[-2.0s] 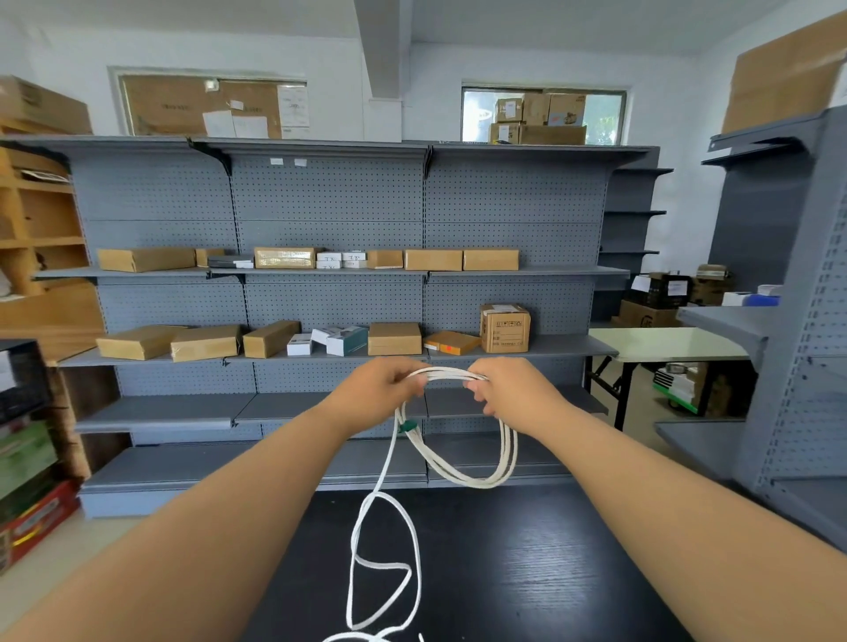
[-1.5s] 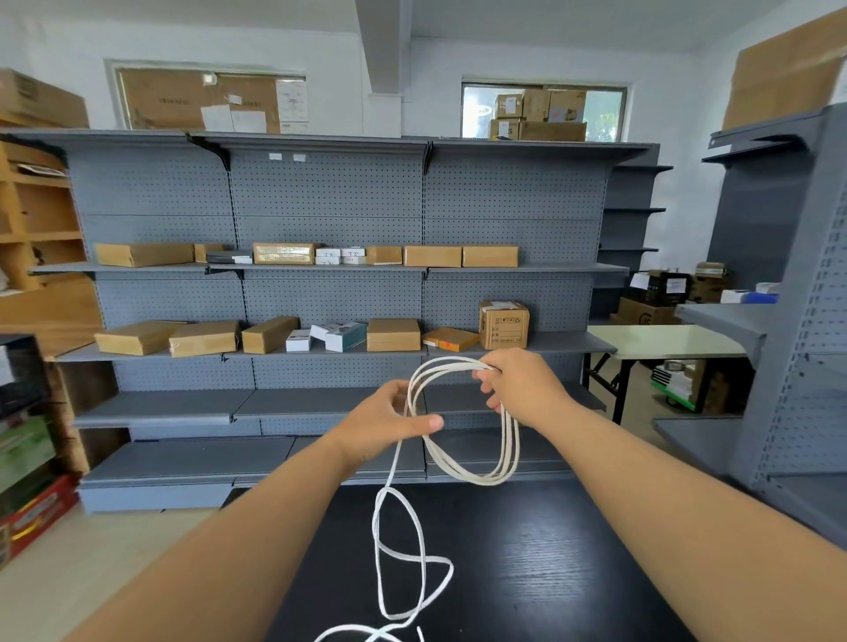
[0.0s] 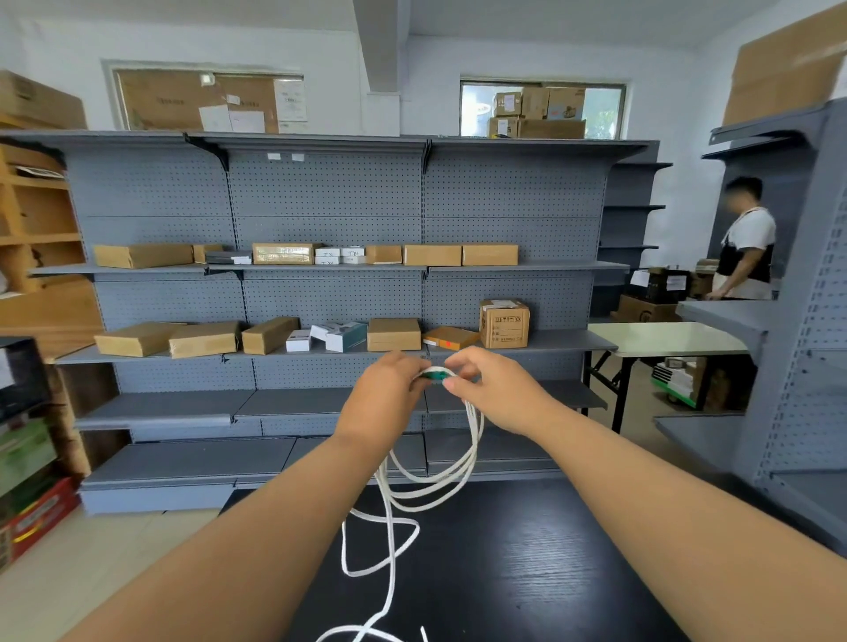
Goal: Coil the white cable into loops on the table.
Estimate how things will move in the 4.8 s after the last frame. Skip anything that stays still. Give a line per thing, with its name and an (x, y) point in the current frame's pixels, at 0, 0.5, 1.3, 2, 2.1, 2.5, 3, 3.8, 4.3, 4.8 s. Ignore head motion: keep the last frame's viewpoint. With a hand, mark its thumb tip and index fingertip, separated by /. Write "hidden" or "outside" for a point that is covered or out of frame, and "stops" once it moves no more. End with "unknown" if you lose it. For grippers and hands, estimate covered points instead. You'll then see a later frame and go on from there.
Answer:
white cable with green connector: (430, 450) (430, 446) (447, 410) (452, 436) (451, 437) (471, 417) (473, 418) (500, 412) (496, 405) (507, 403)
left hand: (426, 370)/(430, 357) (436, 378)/(437, 366) (419, 392)/(419, 392) (427, 386)/(423, 394) (430, 390)/(429, 389) (403, 381)/(413, 383) (400, 389)/(429, 372) (348, 406)/(368, 404) (445, 434)/(441, 437) (254, 397)/(264, 401)
right hand: (443, 377)/(441, 362) (444, 375)/(443, 383) (489, 356)/(482, 353) (458, 384)/(469, 387) (460, 382)/(469, 386) (489, 365)/(492, 374) (494, 364)/(495, 373) (533, 356)/(532, 361) (518, 351)/(518, 353) (545, 354)/(542, 355)

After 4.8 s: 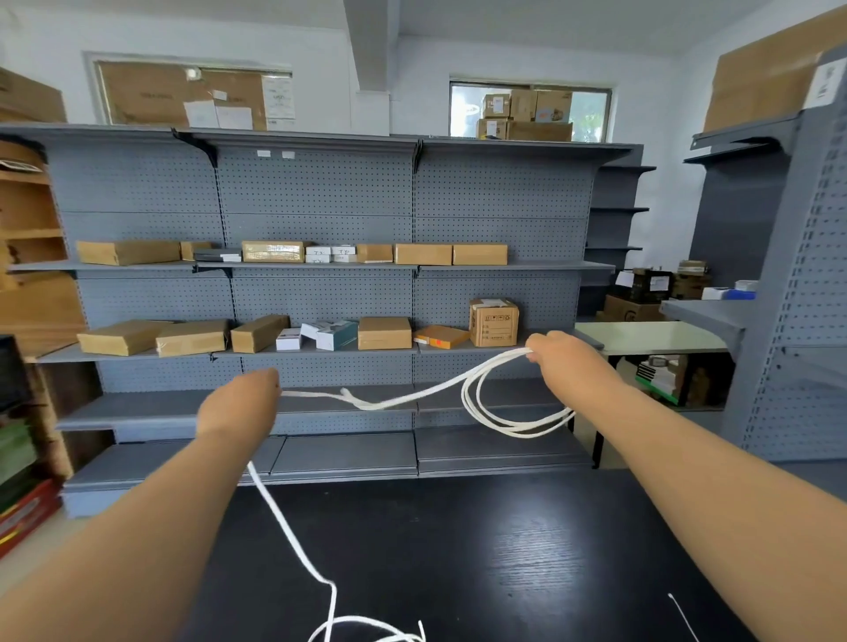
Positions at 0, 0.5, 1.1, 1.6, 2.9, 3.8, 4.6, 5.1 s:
white cable with green connector: (500, 396) (446, 404) (487, 395) (503, 349) (487, 369) (449, 350) (465, 346) (483, 343)
left hand: (253, 391)/(262, 396) (395, 351)/(401, 365) (439, 357)/(447, 384) (467, 319)/(475, 329) (500, 314)/(485, 323) (441, 318)/(434, 320) (414, 309)/(440, 339) (451, 313)/(451, 323)
right hand: (537, 348)/(534, 350) (469, 353)/(467, 363) (516, 355)/(501, 352) (531, 311)/(524, 316) (500, 319)/(504, 329) (478, 324)/(480, 319) (494, 312)/(498, 328) (511, 317)/(515, 329)

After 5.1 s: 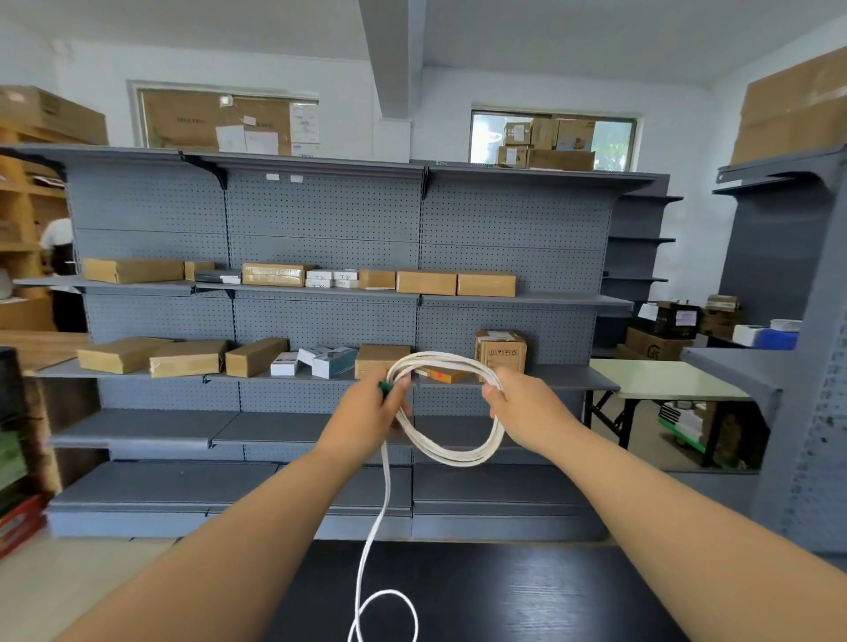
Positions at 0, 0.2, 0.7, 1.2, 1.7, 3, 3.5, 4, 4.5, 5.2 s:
white cable with green connector: (445, 412) (432, 433) (407, 453) (385, 467) (411, 432) (442, 441) (430, 410) (403, 422) (407, 425) (439, 425)
left hand: (406, 374)/(407, 386) (420, 373)/(409, 378) (426, 393)/(416, 388) (410, 412)/(397, 406) (392, 436)/(381, 430) (423, 393)/(425, 384) (403, 391)/(397, 386) (405, 367)/(411, 360) (408, 369)/(414, 362) (419, 388)/(421, 389)
right hand: (482, 381)/(488, 394) (465, 407)/(468, 388) (436, 413)/(440, 413) (410, 415)/(405, 409) (448, 375)/(444, 377) (444, 405)/(458, 410) (458, 373)/(461, 390) (434, 383)/(438, 374) (437, 384)/(442, 387) (471, 367)/(471, 379)

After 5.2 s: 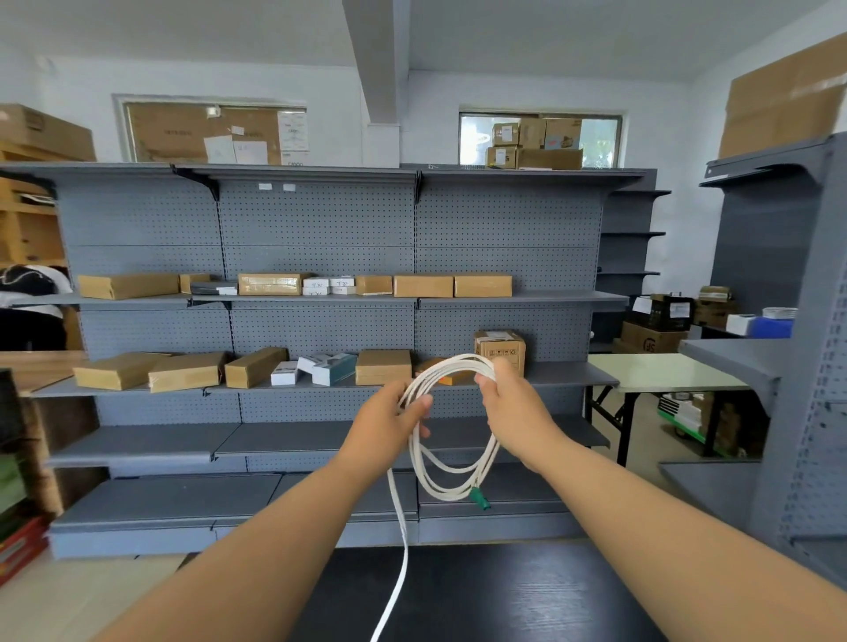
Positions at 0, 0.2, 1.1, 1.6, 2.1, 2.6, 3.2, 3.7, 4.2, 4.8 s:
white cable with green connector: (450, 429) (460, 429) (463, 420) (452, 421) (450, 418) (455, 419) (485, 424) (475, 417) (438, 404) (430, 421)
left hand: (429, 394)/(431, 394) (431, 410)/(436, 424) (432, 402)/(432, 402) (430, 417)/(420, 409) (413, 397)/(431, 386) (412, 389)/(415, 384) (497, 452)/(483, 412) (432, 394)/(434, 383) (390, 368)/(407, 365) (403, 367)/(421, 361)
right hand: (479, 371)/(480, 382) (493, 369)/(491, 380) (510, 373)/(501, 374) (501, 374)/(491, 374) (503, 376)/(494, 373) (510, 378)/(498, 376) (527, 394)/(517, 385) (522, 384)/(513, 377) (476, 397)/(475, 380) (459, 382)/(456, 379)

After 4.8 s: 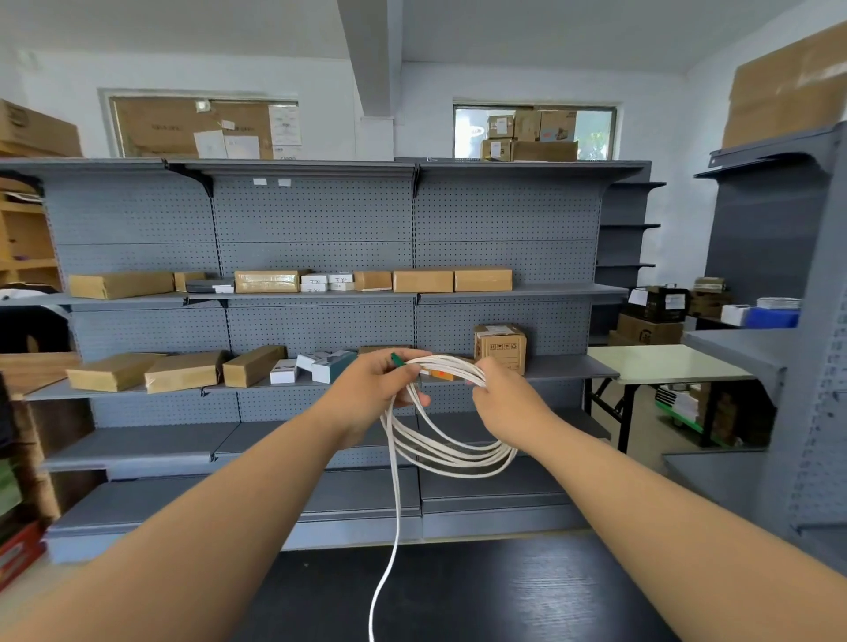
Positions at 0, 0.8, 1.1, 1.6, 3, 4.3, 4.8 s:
white cable with green connector: (447, 420) (460, 422) (473, 428) (481, 429) (477, 447) (449, 437) (437, 442)
left hand: (419, 365)/(437, 358) (424, 356)/(426, 386) (437, 345)/(441, 380) (446, 343)/(443, 357) (463, 379)/(463, 373) (454, 361)/(442, 370) (446, 381)/(444, 382)
right hand: (475, 379)/(471, 375) (495, 380)/(481, 362) (502, 379)/(472, 336) (512, 378)/(480, 349) (494, 388)/(469, 366) (488, 388)/(490, 329) (479, 389)/(473, 391)

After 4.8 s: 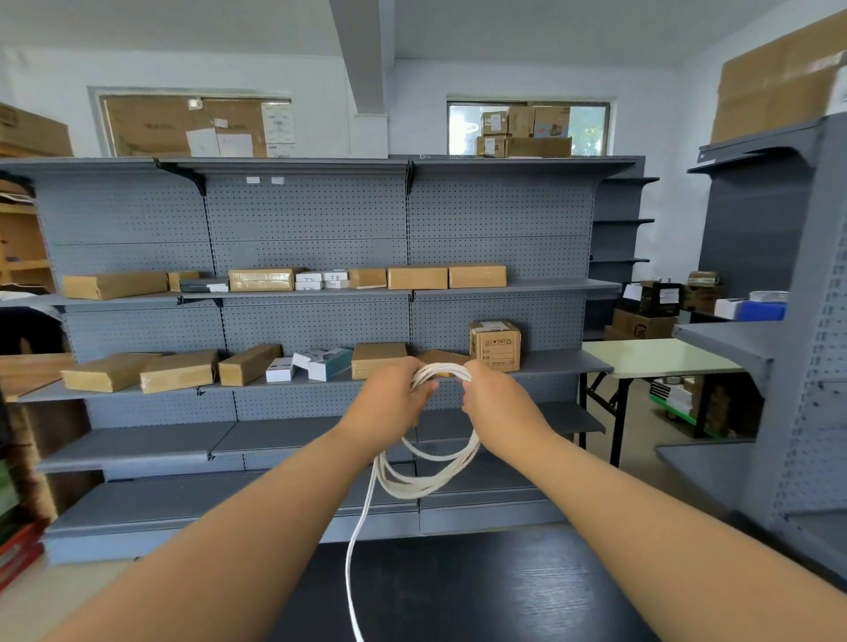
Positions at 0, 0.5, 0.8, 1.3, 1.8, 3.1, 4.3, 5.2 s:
white cable with green connector: (427, 434) (454, 415) (464, 411) (474, 415) (463, 414) (455, 401) (448, 421) (431, 417)
left hand: (436, 374)/(434, 376) (435, 390)/(438, 396) (436, 379)/(449, 381) (447, 378)/(453, 388) (429, 368)/(438, 375) (429, 383)/(427, 391) (457, 364)/(455, 369) (412, 380)/(410, 385)
right hand: (469, 382)/(463, 384) (496, 373)/(489, 373) (511, 366)/(496, 367) (508, 385)/(497, 377) (492, 393)/(481, 380) (497, 367)/(486, 367) (465, 386)/(463, 355) (452, 395)/(447, 386)

